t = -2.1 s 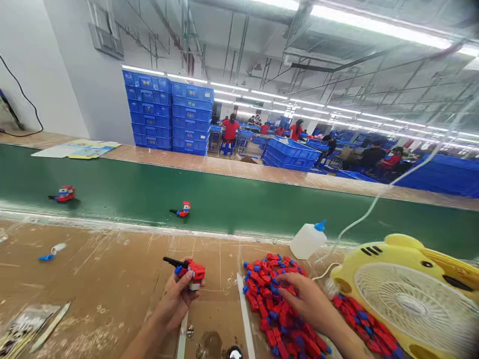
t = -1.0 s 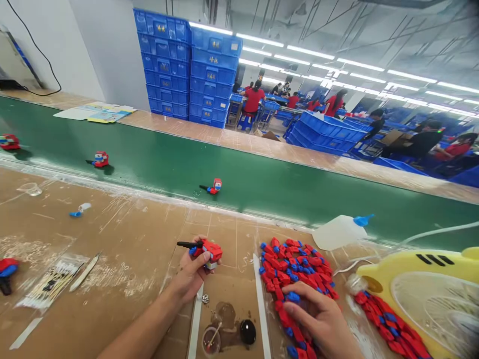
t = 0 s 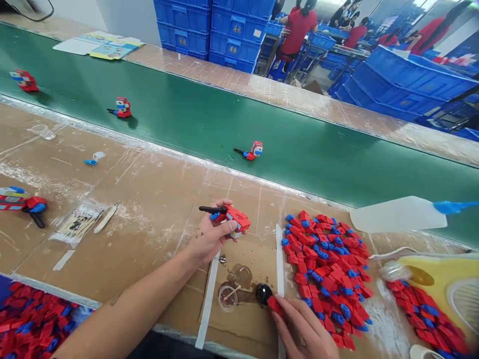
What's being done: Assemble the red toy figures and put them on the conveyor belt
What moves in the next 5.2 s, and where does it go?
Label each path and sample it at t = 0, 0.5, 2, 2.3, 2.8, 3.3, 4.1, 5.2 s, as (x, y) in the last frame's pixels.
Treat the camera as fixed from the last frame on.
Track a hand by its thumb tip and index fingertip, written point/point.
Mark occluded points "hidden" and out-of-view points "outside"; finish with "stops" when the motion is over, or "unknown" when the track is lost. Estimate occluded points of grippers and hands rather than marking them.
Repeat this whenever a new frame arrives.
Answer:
red toy robot body with black gun: (236, 218) (267, 234) (451, 140) (389, 151) (373, 160) (396, 177) stops
red toy robot body with black gun: (255, 151) (255, 151) (302, 151) (307, 146) (239, 182) (230, 210) (221, 213) (233, 228)
red toy arm with blue fist: (274, 304) (321, 292) hidden (383, 163) (369, 174) (390, 189) stops
red toy arm with blue fist: hidden hidden hidden hidden hidden (325, 214) (317, 280) hidden
left hand: (238, 222)/(232, 198) (245, 237)/(242, 213) (291, 164)/(291, 145) (304, 158)/(299, 145) (233, 198)/(229, 181) (217, 205)/(228, 196) (212, 199)/(231, 208) (234, 226)/(242, 221)
right hand: (276, 314)/(271, 297) (284, 277)/(282, 265) (319, 175)/(322, 160) (308, 171)/(313, 159) (309, 171)/(312, 161) (319, 218)/(319, 214) (315, 278)/(301, 257) unknown

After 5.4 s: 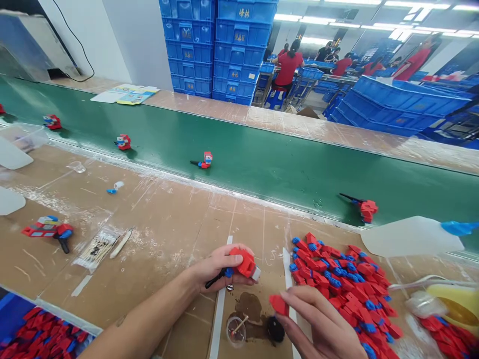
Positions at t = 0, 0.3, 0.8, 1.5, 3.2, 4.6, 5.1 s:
red toy robot body with black gun: (243, 264) (241, 264) (247, 300) (326, 174) (356, 199) stops
red toy robot body with black gun: (207, 161) (207, 161) (207, 161) (207, 161) (221, 237) (227, 253) (226, 258)
red toy arm with blue fist: hidden hidden hidden (318, 190) (356, 210) stops
red toy arm with blue fist: hidden hidden hidden hidden (331, 251) hidden (241, 266)
left hand: (244, 259)/(253, 256) (246, 261)/(254, 259) (248, 322)/(260, 248) (231, 223)/(231, 220) (211, 226)/(221, 224) (226, 236)/(236, 248) (231, 239)/(239, 253)

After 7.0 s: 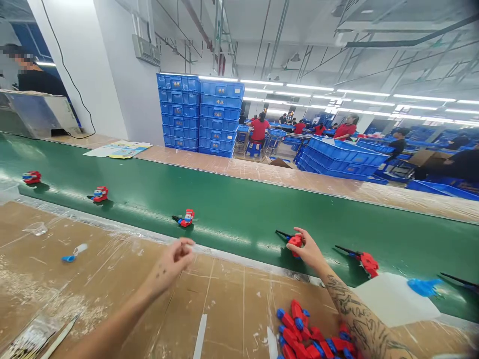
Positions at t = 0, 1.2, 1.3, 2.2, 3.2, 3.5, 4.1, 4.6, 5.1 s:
red toy robot body with black gun: (296, 242) (327, 290) stops
red toy robot body with black gun: (187, 218) (174, 315) (171, 327) (184, 338) (187, 348) (182, 356) outside outside (267, 252)
red toy arm with blue fist: (296, 252) (328, 293) (328, 293) (328, 293) (328, 293) (328, 293) hidden hidden hidden
red toy arm with blue fist: hidden (301, 343) (298, 347) outside outside outside outside outside (264, 267)
left hand: (193, 252)/(194, 245) (173, 311)/(186, 289) (170, 315)/(188, 301) (183, 308)/(195, 314) (191, 316)/(202, 328) (191, 318)/(201, 327) (192, 334)/(210, 340) (175, 314)/(205, 300) (171, 299)/(192, 294)
right hand: (287, 240)/(292, 229) (302, 318)/(299, 316) (301, 318)/(299, 316) outside outside outside/(217, 352) outside/(211, 348) outside/(173, 356) (266, 254)/(264, 237)

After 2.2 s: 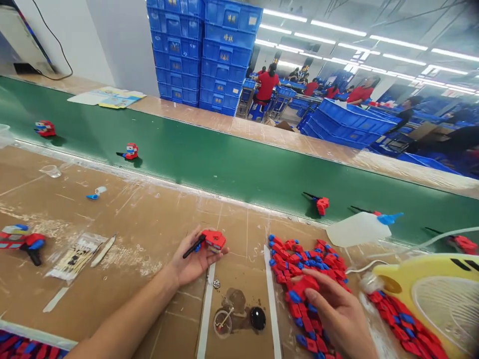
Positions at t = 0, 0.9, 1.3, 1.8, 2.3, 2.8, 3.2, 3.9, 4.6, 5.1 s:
red toy robot body with black gun: (213, 240) (217, 244) (216, 246) (216, 257) (211, 261) (277, 190) (287, 188) (314, 196) stops
red toy robot body with black gun: (131, 152) (131, 152) (131, 152) (131, 152) (131, 152) (131, 152) (131, 152) (190, 157) (222, 247) (220, 234)
red toy arm with blue fist: (302, 289) (253, 283) (227, 250) (223, 273) (213, 281) (275, 201) (286, 197) (313, 205) stops
left hand: (205, 229)/(214, 233) (210, 235)/(220, 241) (212, 236)/(220, 240) (216, 242)/(228, 246) (202, 230)/(221, 226) (196, 222)/(209, 222) (195, 195)/(192, 185) (191, 168)/(182, 154) (198, 238)/(214, 228) (203, 231)/(218, 234)
right hand: (302, 287)/(299, 272) (257, 289)/(256, 282) (233, 255)/(235, 252) (234, 282)/(231, 249) (221, 303)/(207, 248) (270, 199)/(269, 186) (280, 196)/(283, 181) (301, 248)/(288, 243) unknown

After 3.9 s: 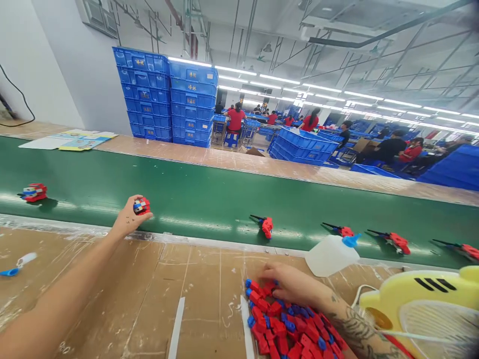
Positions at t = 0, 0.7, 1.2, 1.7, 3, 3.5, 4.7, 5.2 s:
red toy robot body with black gun: (141, 205) hidden outside outside hidden (250, 225) (290, 242) (290, 242)
red toy robot body with black gun: (34, 192) (34, 192) (34, 192) (34, 192) (34, 192) (34, 192) (110, 208) outside
red toy arm with blue fist: (269, 287) hidden hidden outside outside (252, 236) (289, 255) (289, 255)
red toy arm with blue fist: hidden hidden hidden hidden hidden hidden (258, 281) (271, 350)
left hand: (153, 212)/(143, 197) (136, 323)/(167, 296) (152, 304)/(174, 303) (166, 295)/(177, 306) (154, 295)/(183, 283) (157, 304)/(179, 290) (121, 207)/(115, 196) (150, 326)/(167, 286)

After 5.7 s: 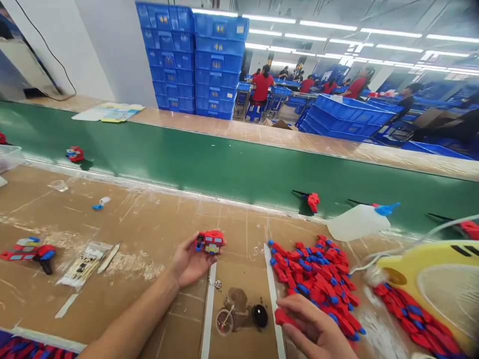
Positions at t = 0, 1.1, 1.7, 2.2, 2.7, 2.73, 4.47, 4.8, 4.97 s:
red toy robot body with black gun: (212, 241) (211, 251) (210, 268) (224, 235) (284, 187) (285, 187) (320, 199) stops
red toy robot body with black gun: (75, 154) (75, 154) (75, 154) (75, 154) (75, 154) (75, 154) (202, 224) (217, 242) (218, 242)
red toy arm with blue fist: (283, 317) (231, 260) (222, 288) (224, 256) (286, 198) (287, 198) (322, 207) stops
red toy arm with blue fist: hidden hidden hidden hidden hidden hidden hidden (278, 309) (272, 318)
left hand: (202, 234)/(219, 234) (211, 239)/(222, 244) (212, 248)/(227, 243) (201, 231)/(214, 230) (200, 231)/(210, 230) (202, 232)/(211, 231) (199, 228)/(207, 212) (206, 229)/(226, 236) (207, 230)/(226, 237)
right hand: (283, 324)/(276, 309) (238, 263)/(239, 256) (230, 297)/(223, 250) (225, 281)/(213, 234) (283, 197)/(277, 185) (284, 197)/(278, 185) unknown

